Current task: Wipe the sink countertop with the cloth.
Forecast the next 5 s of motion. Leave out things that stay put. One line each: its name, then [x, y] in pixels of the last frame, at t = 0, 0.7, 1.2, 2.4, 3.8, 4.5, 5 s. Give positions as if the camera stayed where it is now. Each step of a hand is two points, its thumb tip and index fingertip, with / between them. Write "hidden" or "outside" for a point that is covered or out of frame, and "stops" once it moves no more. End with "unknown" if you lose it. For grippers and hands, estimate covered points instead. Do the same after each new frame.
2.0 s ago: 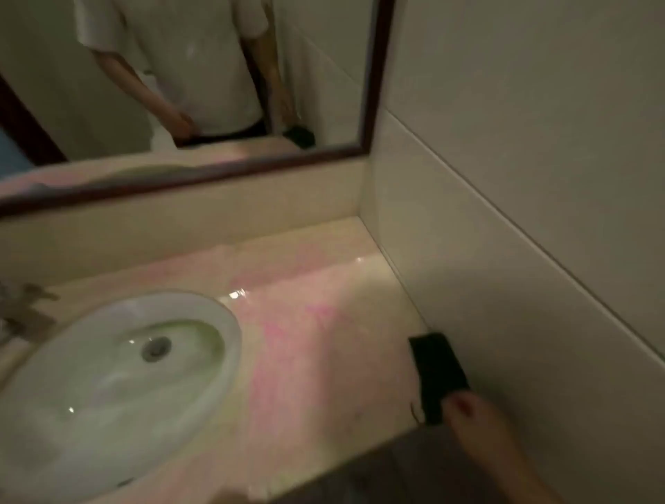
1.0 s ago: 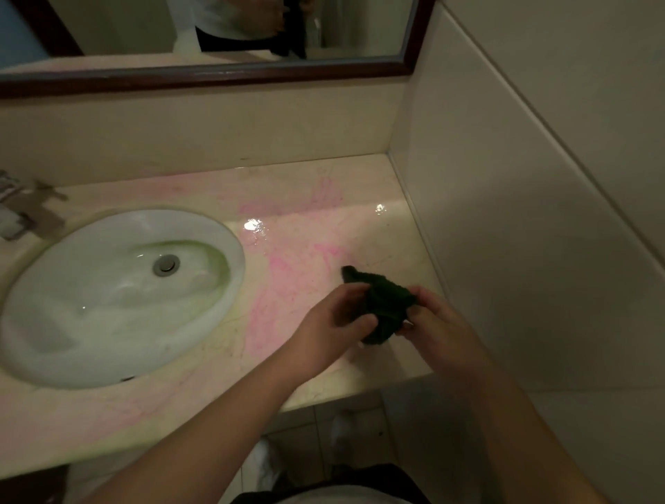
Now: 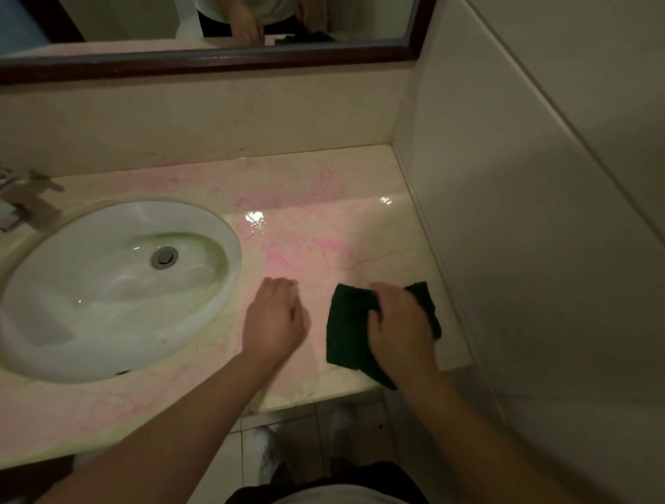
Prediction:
dark green cloth: [374, 329] [344, 208] [408, 317] [341, 350] [292, 168] [309, 178] [290, 192]
left hand: [294, 303]/[296, 291] [284, 309]/[264, 280] [283, 310]/[263, 279] [280, 311]/[261, 279] [269, 233]/[246, 213] [269, 240]/[249, 216] [310, 193]/[286, 175]
right hand: [372, 310]/[375, 285] [317, 222]/[328, 196] [386, 324]/[405, 291] [308, 371]/[319, 331] [262, 183]/[268, 159] [287, 193]/[292, 170] [326, 209]/[329, 187]

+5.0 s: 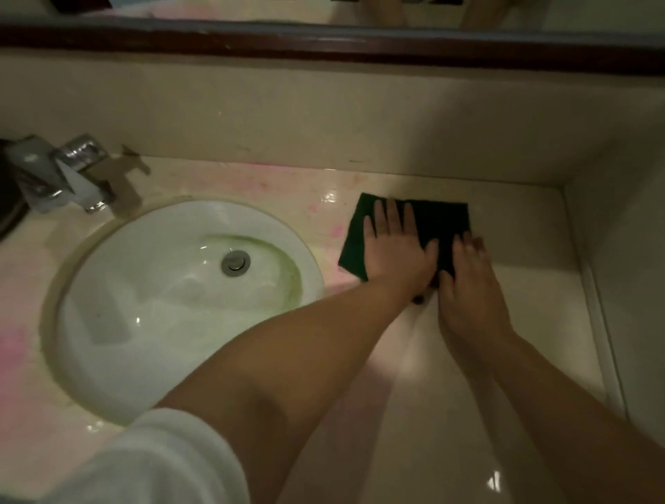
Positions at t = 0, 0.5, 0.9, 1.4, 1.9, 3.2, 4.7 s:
dark green cloth: [407, 239] [353, 225] [374, 330] [300, 494] [372, 461] [305, 464] [305, 235]
left hand: [431, 241]/[402, 207] [367, 228]/[338, 196] [406, 342]/[376, 292] outside/[305, 447] [408, 489]/[386, 413] [332, 480]/[306, 410] [276, 230]/[286, 220]
right hand: [450, 271]/[460, 239] [441, 270]/[455, 238] [439, 272]/[454, 242] [417, 404]/[434, 357] [422, 409]/[436, 357] [456, 407]/[445, 359] [345, 236]/[361, 204]

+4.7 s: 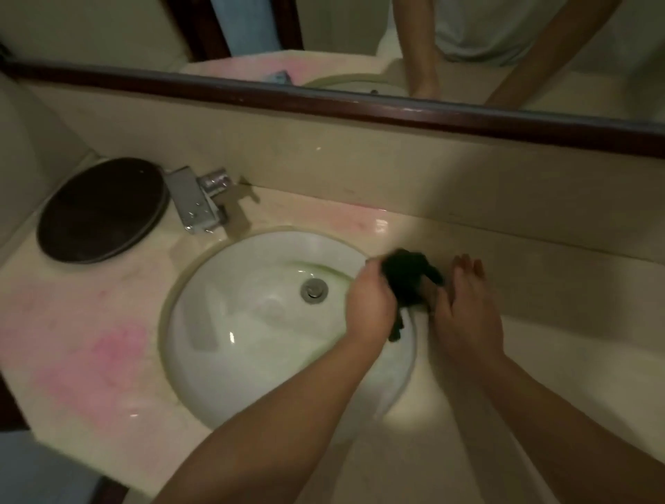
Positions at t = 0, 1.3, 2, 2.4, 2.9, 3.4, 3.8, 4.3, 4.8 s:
dark green cloth: [406, 281] [300, 214] [384, 233] [296, 209] [378, 228] [430, 235] [378, 228] [467, 254] [459, 330]
left hand: [380, 273]/[387, 263] [315, 226]/[306, 204] [421, 247]/[393, 215] [319, 214]/[299, 195] [409, 244]/[391, 220] [443, 253]/[448, 232] [403, 241]/[389, 214] [375, 220]/[372, 214] [389, 232]/[363, 208]
right hand: [444, 287]/[461, 257] [449, 285]/[455, 256] [449, 282]/[453, 254] [448, 283]/[454, 256] [447, 283]/[454, 254] [476, 285]/[500, 261] [472, 279]/[497, 253] [461, 245]/[459, 224] [418, 339]/[430, 302]

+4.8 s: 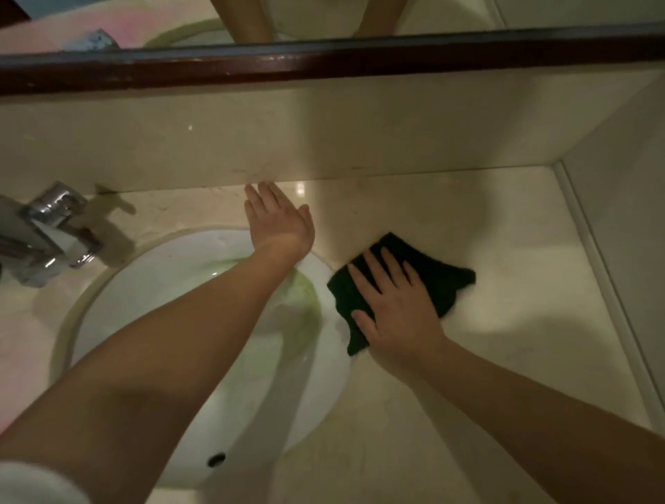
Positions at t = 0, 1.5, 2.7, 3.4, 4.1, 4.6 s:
dark green cloth: [395, 287] outside outside outside [6, 429] [34, 312]
left hand: [300, 206]/[264, 186] outside outside outside outside outside
right hand: [360, 309]/[361, 268] outside/[268, 500] outside/[187, 483] outside/[191, 486] outside/[3, 353] outside

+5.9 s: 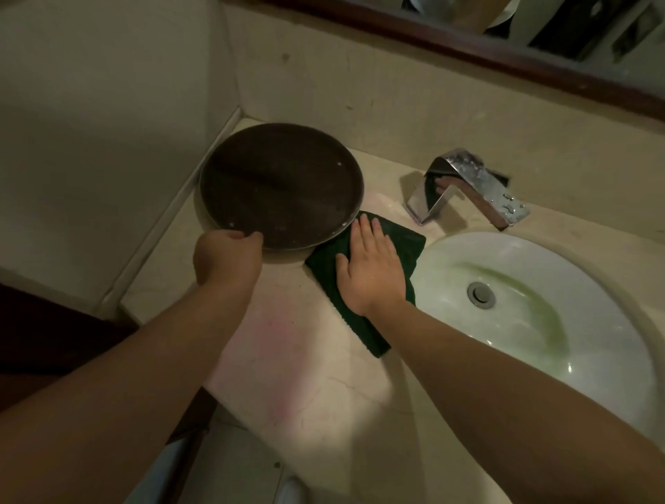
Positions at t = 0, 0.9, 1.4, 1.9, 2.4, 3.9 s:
dark green cloth: [367, 275] [353, 221] [364, 328] [383, 241] [404, 269] [400, 396]
round dark brown tray: [282, 186] [288, 160] [279, 175] [286, 186] stops
left hand: [255, 232]/[242, 235] [242, 195]/[249, 196] [236, 218]/[245, 222] [267, 270]/[253, 263] [294, 319]/[251, 282] [389, 364]/[384, 370]
right hand: [340, 249]/[357, 218] [313, 214]/[311, 201] [340, 328]/[338, 282] [355, 220]/[372, 191] [404, 252]/[433, 231] [430, 344]/[411, 336]

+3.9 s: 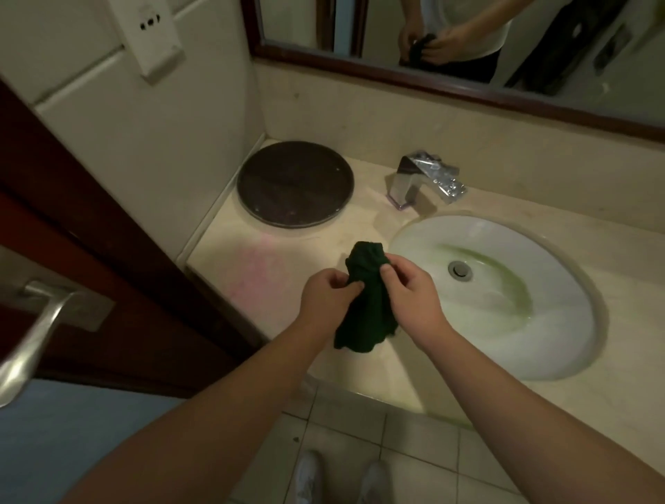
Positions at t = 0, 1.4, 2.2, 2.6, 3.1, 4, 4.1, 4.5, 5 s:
dark green cloth: [367, 298] [241, 253] [252, 256] [237, 255] [295, 303] [380, 340] [397, 348] [375, 328] [362, 275]
left hand: [361, 281]/[358, 285] [257, 241]/[242, 230] [289, 251]/[275, 225] [263, 250]/[247, 226] [332, 300]/[309, 271] [425, 348]/[408, 308] [443, 361]/[432, 323] [298, 273]/[277, 248] [296, 272]/[273, 251]
right hand: [384, 264]/[371, 258] [315, 255]/[322, 244] [338, 258]/[346, 235] [331, 238]/[340, 216] [368, 285]/[363, 259] [434, 315]/[434, 292] [449, 315]/[452, 292] [331, 325]/[343, 287] [347, 268]/[366, 243]

